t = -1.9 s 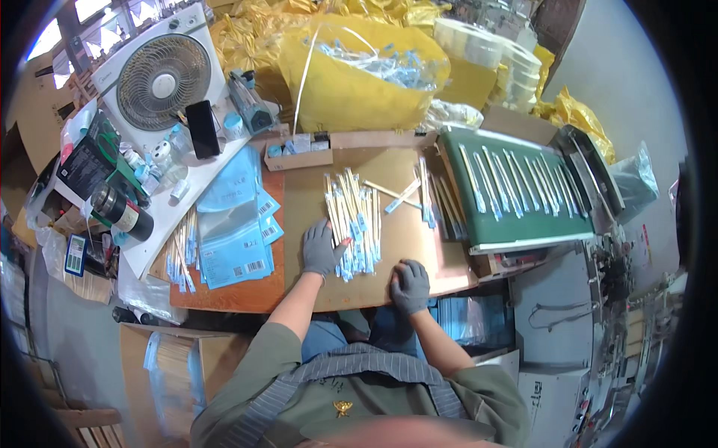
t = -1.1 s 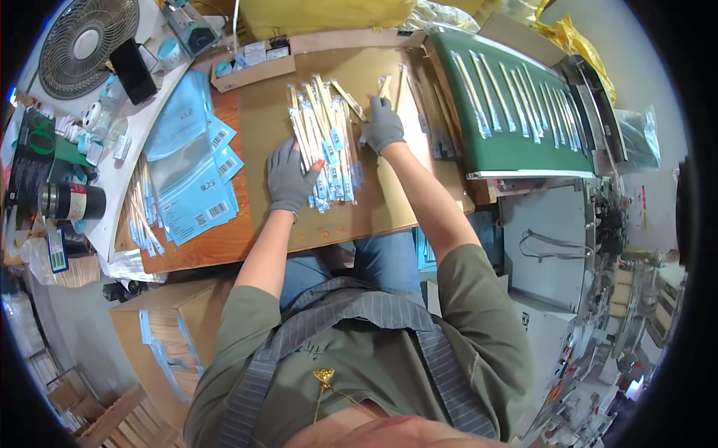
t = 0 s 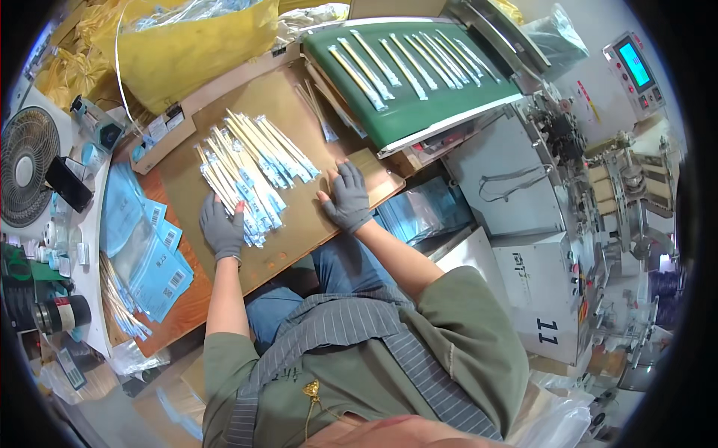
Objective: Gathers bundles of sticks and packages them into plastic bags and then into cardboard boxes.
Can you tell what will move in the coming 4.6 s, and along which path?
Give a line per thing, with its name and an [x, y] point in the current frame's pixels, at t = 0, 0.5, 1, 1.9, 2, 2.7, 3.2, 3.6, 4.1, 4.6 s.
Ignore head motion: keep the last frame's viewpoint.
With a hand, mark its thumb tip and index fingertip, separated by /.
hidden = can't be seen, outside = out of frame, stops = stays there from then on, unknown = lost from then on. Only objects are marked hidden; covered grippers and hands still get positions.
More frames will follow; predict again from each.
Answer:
bundle of wrapped chopsticks: [252, 174] [252, 174] [252, 174] [255, 182] [255, 183] [256, 226] [306, 285] [303, 288] [300, 292] [312, 284]
blue and clear plastic bag: [140, 246] [140, 246] [140, 246] [140, 246] [140, 246] [140, 246] [143, 254] [145, 248] [211, 236] [221, 242]
left hand: [239, 203]/[218, 191] [238, 204]/[217, 192] [240, 210]/[219, 196] [230, 162]/[242, 169] [229, 163]/[241, 169] [254, 250]/[239, 217] [182, 287]/[165, 281] [159, 282]/[151, 291] [209, 252]/[207, 256] [244, 249]/[242, 244]
right hand: [322, 194]/[332, 170] [322, 196]/[326, 170] [443, 66]/[464, 68] [229, 171]/[236, 166] [231, 170]/[235, 168] [217, 255]/[204, 192] [241, 261]/[250, 267] [239, 259]/[248, 269] [234, 269]/[226, 272] [262, 252]/[251, 252]

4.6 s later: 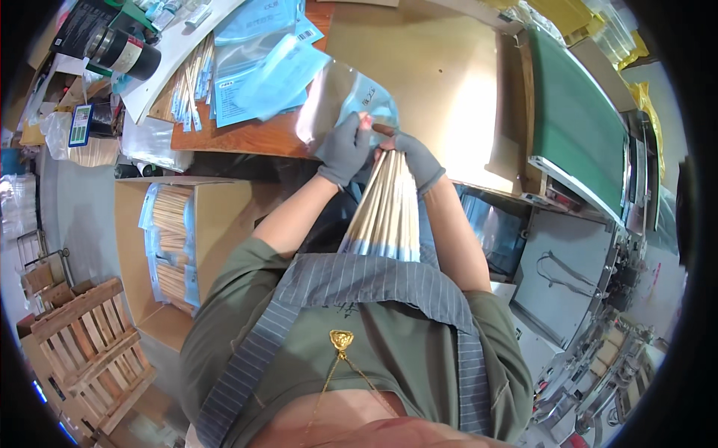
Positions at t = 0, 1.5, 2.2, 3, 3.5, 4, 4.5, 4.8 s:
bundle of wrapped chopsticks: [385, 204] [343, 104] [167, 219] hidden hidden hidden hidden hidden
blue and clear plastic bag: [348, 103] [370, 85] [180, 216] hidden hidden hidden hidden hidden
left hand: [373, 123]/[374, 118] [251, 78]/[297, 92] [156, 223]/[156, 215] [342, 89]/[335, 67] [382, 80]/[365, 55] [380, 74]/[362, 50] [385, 81]/[369, 57] [385, 82]/[368, 57]
right hand: [387, 139]/[371, 132] [433, 50]/[410, 51] [273, 208]/[259, 176] [399, 147]/[416, 127] [382, 142]/[403, 120] [375, 142]/[398, 115] [378, 148]/[402, 119] [380, 147]/[405, 120]

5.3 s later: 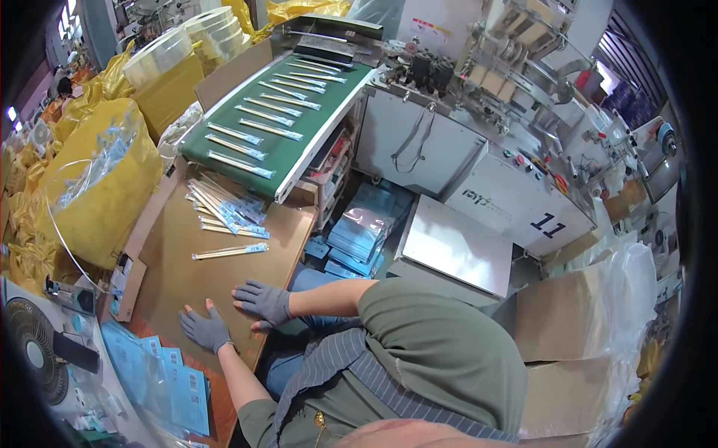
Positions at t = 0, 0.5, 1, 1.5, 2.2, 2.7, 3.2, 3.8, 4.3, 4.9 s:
bundle of wrapped chopsticks: [228, 207] [228, 207] [228, 207] [228, 207] [228, 217] [204, 276] stops
right hand: [255, 329]/[237, 302] [257, 329]/[238, 302] [257, 328]/[238, 302] [259, 329]/[240, 304] [220, 222]/[229, 191] [255, 258]/[253, 249] [259, 277]/[257, 266] [259, 279]/[256, 267] [260, 277]/[257, 265] [284, 97]/[296, 81]

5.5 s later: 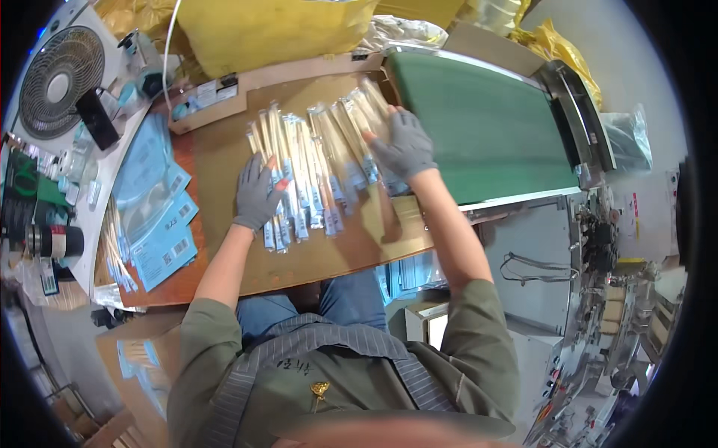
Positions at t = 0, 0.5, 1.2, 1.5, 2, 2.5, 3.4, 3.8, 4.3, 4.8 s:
bundle of wrapped chopsticks: [303, 170] [283, 191] [253, 242] [286, 325] [273, 340] [278, 338] [285, 330] [295, 319] [291, 330] [322, 250]
blue and clear plastic bag: [155, 213] [155, 213] [155, 213] [155, 213] [157, 206] [159, 216] [240, 232] [246, 249] [299, 312] [317, 236]
left hand: [283, 183]/[268, 157] [276, 155]/[283, 160] [278, 256]/[274, 212] [260, 285]/[277, 274] [165, 244]/[163, 252] [183, 263]/[175, 262] [247, 253]/[244, 248] [258, 296]/[253, 291] [253, 323]/[252, 319] [268, 288]/[302, 290]
right hand: [368, 134]/[394, 106] [274, 163]/[280, 156] [239, 249]/[249, 181] [252, 267]/[248, 265] [251, 272]/[253, 276] [258, 271]/[260, 272] [250, 277]/[235, 259] [271, 253]/[261, 260] [318, 285]/[323, 273] [241, 289]/[242, 284]

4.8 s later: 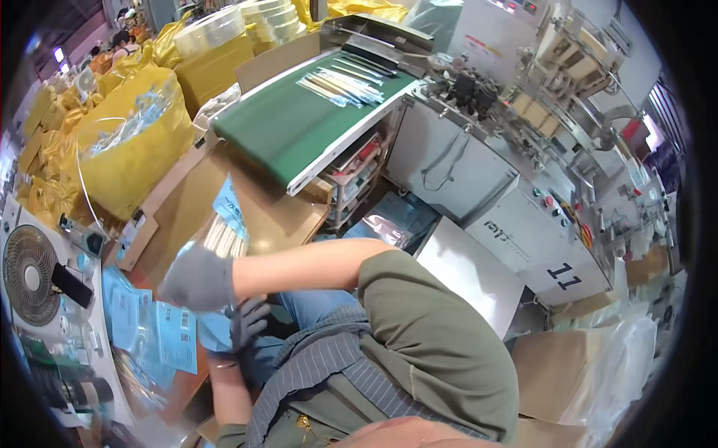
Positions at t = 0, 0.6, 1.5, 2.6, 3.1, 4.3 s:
bundle of wrapped chopsticks: [222, 252] outside hidden hidden hidden hidden
blue and clear plastic bag: [222, 252] outside hidden hidden hidden hidden
left hand: [214, 304]/[243, 297] outside [183, 435]/[177, 439] unknown
right hand: [183, 297]/[184, 295] [227, 365]/[209, 368] [237, 345]/[230, 343] unknown

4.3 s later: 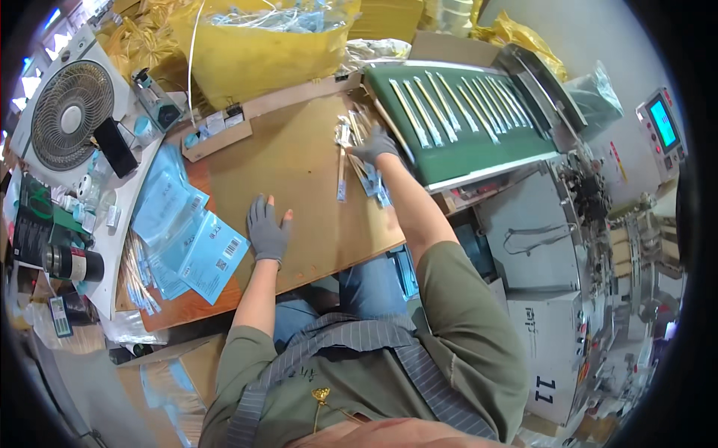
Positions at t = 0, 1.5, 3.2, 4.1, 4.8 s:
bundle of wrapped chopsticks: [361, 157] [312, 172] stops
right hand: [344, 153]/[369, 126] [351, 234]/[366, 213] [350, 236]/[365, 214] [466, 120]/[483, 107] [396, 134]/[399, 113]

